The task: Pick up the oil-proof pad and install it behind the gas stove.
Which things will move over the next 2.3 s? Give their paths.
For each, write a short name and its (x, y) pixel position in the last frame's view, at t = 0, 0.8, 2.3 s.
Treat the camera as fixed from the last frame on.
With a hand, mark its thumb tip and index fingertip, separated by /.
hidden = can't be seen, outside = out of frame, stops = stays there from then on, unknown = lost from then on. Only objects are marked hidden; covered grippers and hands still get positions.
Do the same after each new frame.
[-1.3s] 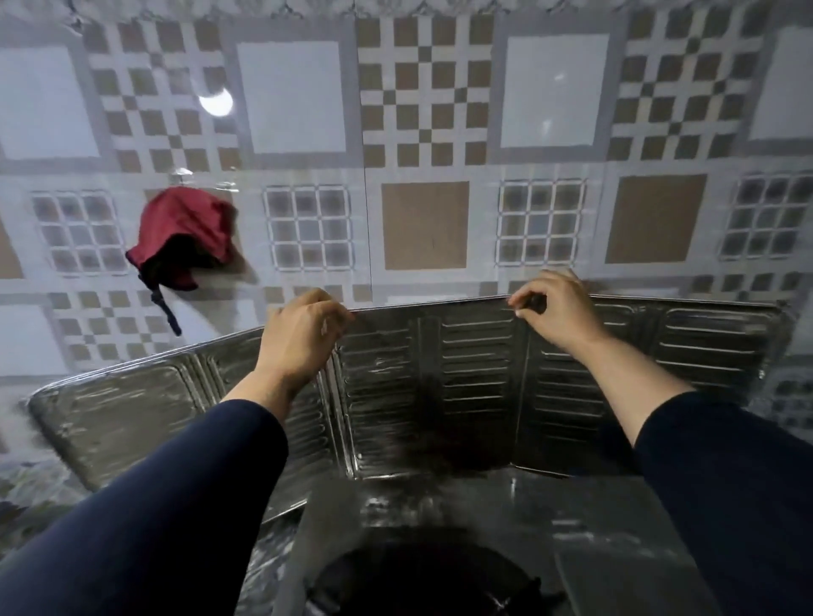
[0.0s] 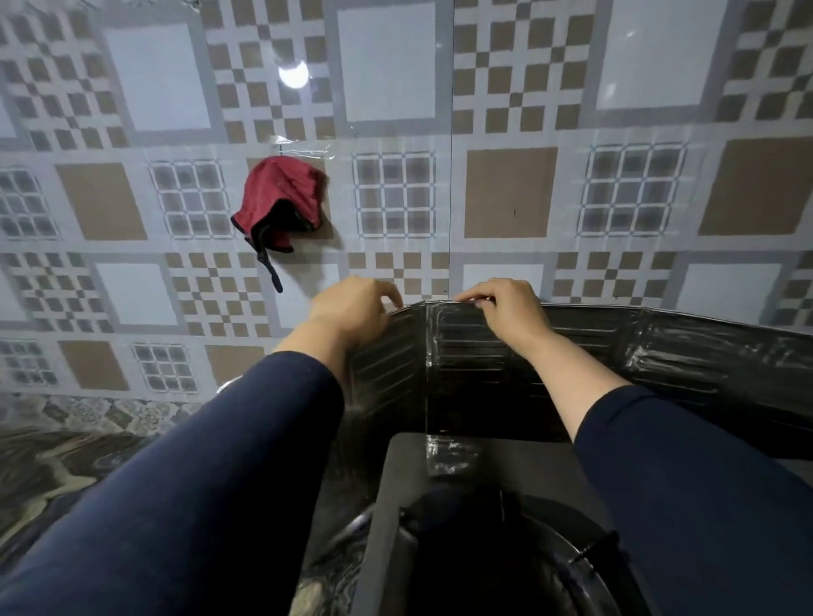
folding silver foil splash guard: (521, 381) (494, 390) (492, 398)
left hand: (393, 309)/(405, 303) (386, 355)/(385, 333) (390, 341)/(375, 316)
right hand: (482, 301)/(459, 299) (440, 312)/(421, 312) (431, 327)/(415, 309)

